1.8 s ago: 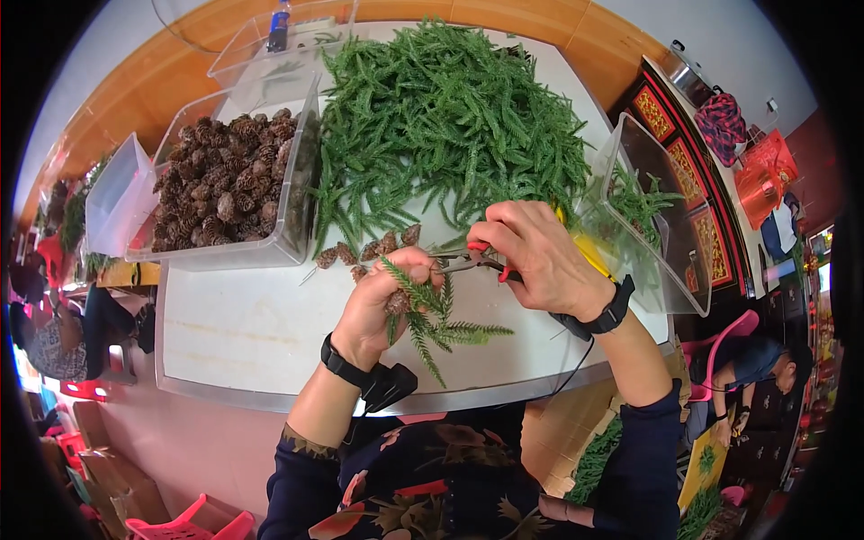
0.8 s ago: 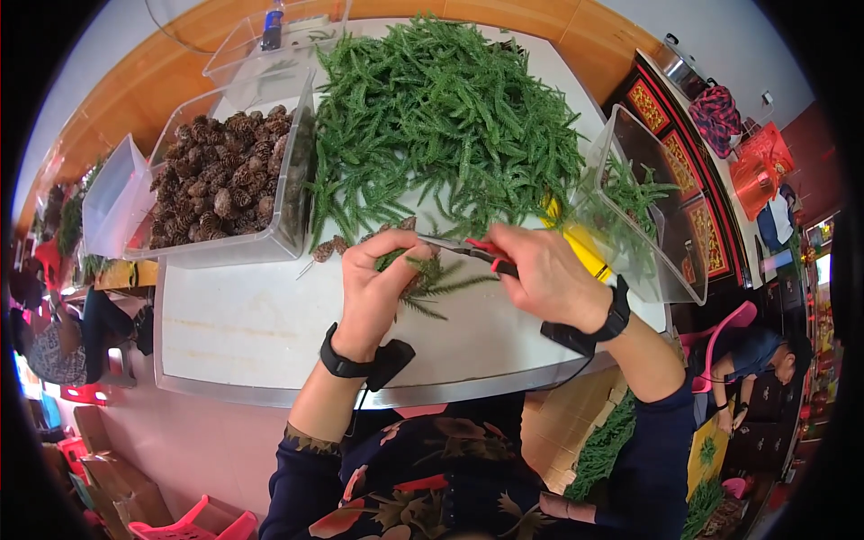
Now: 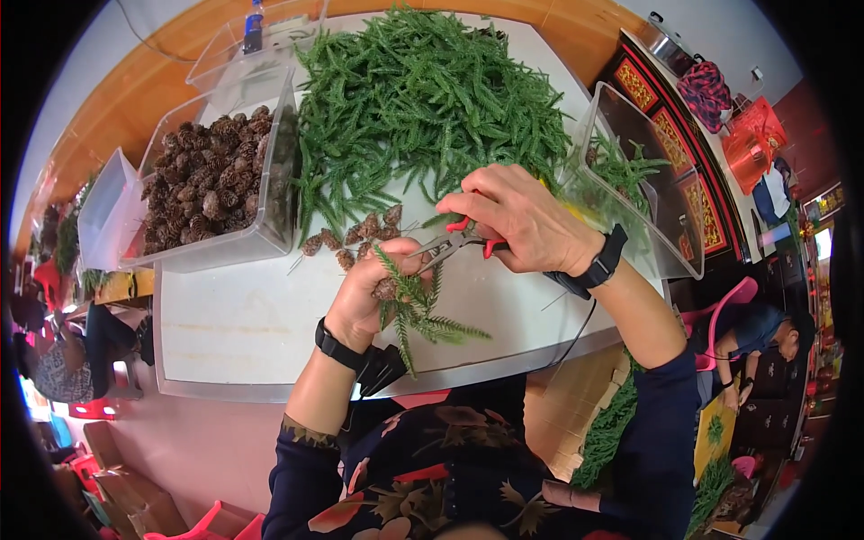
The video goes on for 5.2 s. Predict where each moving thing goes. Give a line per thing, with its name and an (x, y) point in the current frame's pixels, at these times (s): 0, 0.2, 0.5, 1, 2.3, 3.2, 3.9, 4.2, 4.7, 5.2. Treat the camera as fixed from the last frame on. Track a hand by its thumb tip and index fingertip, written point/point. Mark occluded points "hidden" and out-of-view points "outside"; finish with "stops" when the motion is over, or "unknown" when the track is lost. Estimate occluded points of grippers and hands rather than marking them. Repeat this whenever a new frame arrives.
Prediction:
red-handled pliers: (464, 239) (465, 240) (467, 237) (472, 232) (475, 238) (463, 246) (471, 239) (454, 260) (456, 247) (456, 248)
green sprig with pine cone: (409, 305) (410, 308) (407, 285) (408, 288) (411, 263) (410, 256) (408, 252) (397, 247) stops
left hand: (404, 257)/(415, 252) (402, 262)/(416, 260) (399, 247)/(414, 242) (401, 244)/(414, 238) (411, 237)/(414, 231) (404, 244)/(408, 230) (407, 236)/(405, 230) stops
right hand: (488, 231)/(449, 207) (488, 229)/(459, 212) (491, 246)/(479, 226) (494, 239)/(476, 208) (472, 265)/(487, 250) (464, 268)/(486, 255) (474, 262)/(492, 245) (450, 282)/(473, 263) (453, 276)/(476, 272) unknown

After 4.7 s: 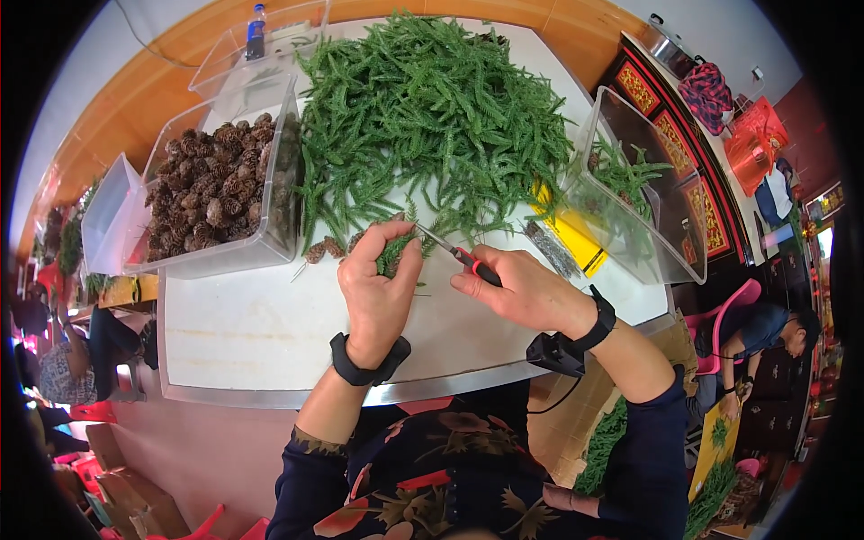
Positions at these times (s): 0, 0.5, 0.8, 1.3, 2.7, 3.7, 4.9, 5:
red-handled pliers: (459, 254) (459, 255) (459, 255) (464, 246) (477, 251) (474, 254) stops
green sprig with pine cone: (398, 252) (400, 254) (399, 255) (411, 273) (419, 261) stops
left hand: (412, 247)/(405, 232) (414, 248)/(408, 232) (412, 248)/(406, 233) (410, 243)/(411, 235) (418, 244)/(419, 232) (424, 250)/(423, 243) stops

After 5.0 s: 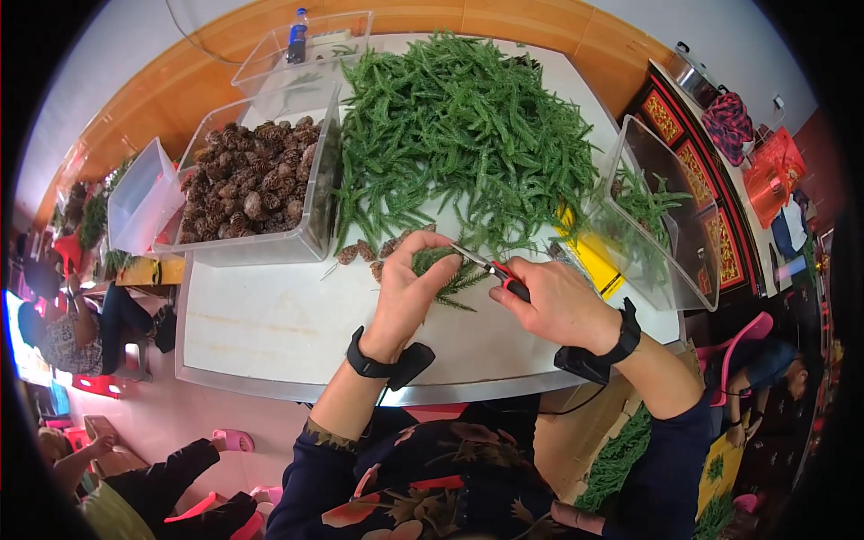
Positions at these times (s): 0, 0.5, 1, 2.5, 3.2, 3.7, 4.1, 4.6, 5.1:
red-handled pliers: (497, 271) (500, 268) (504, 271) (491, 266) (502, 260) (501, 263) (503, 266) (495, 269) (542, 284)
green sprig with pine cone: (445, 273) (448, 290) (457, 291) (430, 260) (445, 271) (445, 282) (443, 285) (442, 288) (479, 275)
left hand: (455, 260)/(450, 251) (452, 260)/(456, 255) (461, 266)/(463, 260) (447, 258)/(432, 239) (447, 254)/(448, 236) (442, 257)/(455, 243) (436, 256)/(451, 244) (437, 261)/(442, 251) (483, 287)/(480, 251)
right hand: (502, 300)/(523, 290) (502, 299)/(506, 283) (503, 297)/(517, 282) (487, 294)/(507, 285) (498, 281)/(502, 260) (496, 291)/(505, 279) (499, 293)/(510, 276) (505, 287)/(513, 260) (536, 303)/(542, 291)

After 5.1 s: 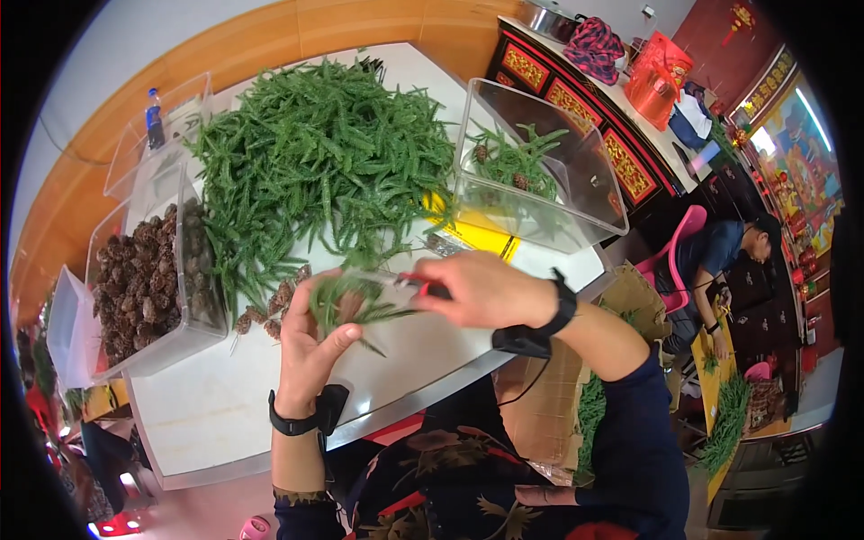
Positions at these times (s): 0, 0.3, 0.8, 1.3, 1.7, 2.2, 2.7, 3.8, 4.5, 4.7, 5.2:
red-handled pliers: (419, 285) (584, 148) (493, 209) (369, 279) (368, 283) (396, 255) stops
green sprig with pine cone: (351, 302) (531, 121) hidden hidden hidden hidden hidden hidden hidden hidden hidden
small wired pine cone: (273, 328) (273, 328) (273, 328) (273, 328) (273, 328) (276, 341) (330, 298) (341, 290) stops
left hand: (356, 314)/(342, 280) (349, 307)/(329, 278) (369, 306)/(356, 289) (237, 340)/(230, 331) (295, 360)/(281, 363) (287, 347)/(269, 356) (343, 306)/(323, 316) (319, 276)/(321, 280) (314, 276)/(317, 265) (319, 280)/(323, 272) (307, 278)/(312, 268)
right hand: (418, 306)/(425, 290) (571, 161)/(585, 151) (491, 233)/(497, 199) (384, 296)/(384, 259) (383, 300)/(382, 265) (321, 320)/(316, 314) (338, 285)/(328, 287) (342, 304)/(333, 289) (346, 299)/(334, 264) stops

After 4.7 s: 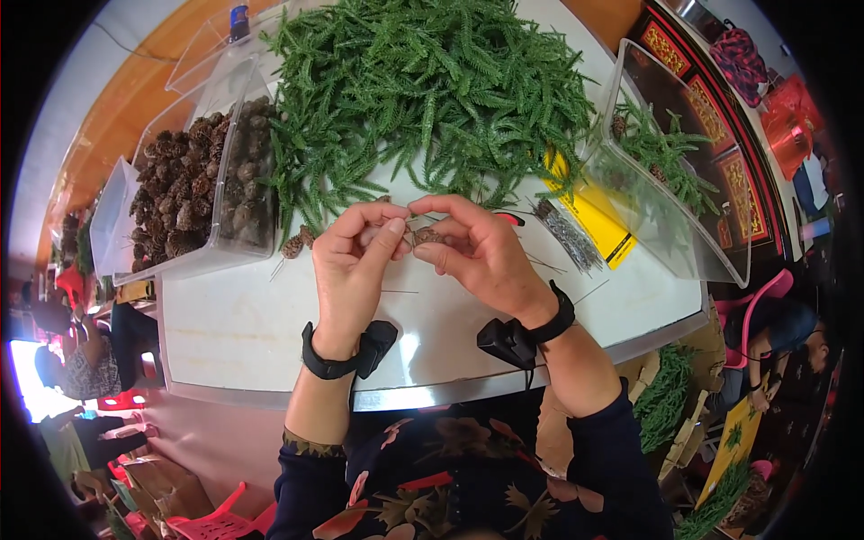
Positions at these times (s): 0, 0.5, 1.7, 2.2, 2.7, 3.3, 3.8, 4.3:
small wired pine cone: (425, 238) (422, 236) hidden hidden (444, 233) (449, 247) (507, 197) (486, 199)
green pine sprig: hidden hidden hidden (380, 165) (381, 201) (399, 215) (397, 214) (380, 202)
left hand: (396, 222)/(404, 212) (382, 216)/(391, 204) (457, 176)/(449, 161) (365, 183)/(364, 170) (381, 228)/(384, 198) (358, 219)/(362, 197) (358, 214)/(359, 200) (342, 212)/(346, 200)
right hand: (421, 255)/(416, 205) (422, 251)/(416, 204) (538, 153)/(525, 142) (529, 162)/(520, 151) (438, 252)/(429, 215) (440, 267)/(432, 242) (490, 212)/(489, 178) (477, 212)/(470, 185)

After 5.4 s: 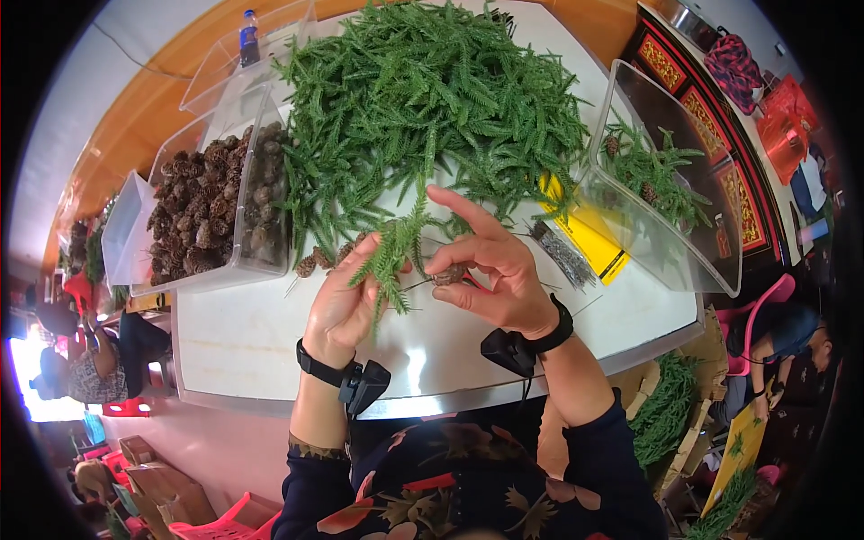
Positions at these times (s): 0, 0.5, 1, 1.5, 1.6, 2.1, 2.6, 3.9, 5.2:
small wired pine cone: (450, 274) (455, 235) (476, 221) (473, 235) (469, 239) (485, 232) hidden (471, 275) (480, 260)
green pine sprig: (397, 246) (416, 230) (390, 222) (378, 219) (382, 217) (414, 233) (448, 239) (421, 242) (421, 262)
left hand: (368, 244)/(387, 234) (382, 247)/(382, 231) (381, 241)/(376, 240) (371, 238)/(365, 234) (383, 241)/(376, 235) (411, 273)/(399, 241) (429, 274)/(436, 248) (406, 264)/(398, 238) (390, 241)/(386, 211)
right hand: (441, 293)/(434, 268) (454, 245)/(442, 228) (471, 228)/(459, 208) (453, 234)/(443, 226) (444, 239)/(438, 232) (457, 230)/(454, 229) (472, 229)/(461, 235) (481, 269)/(451, 261) (452, 251)/(450, 236)

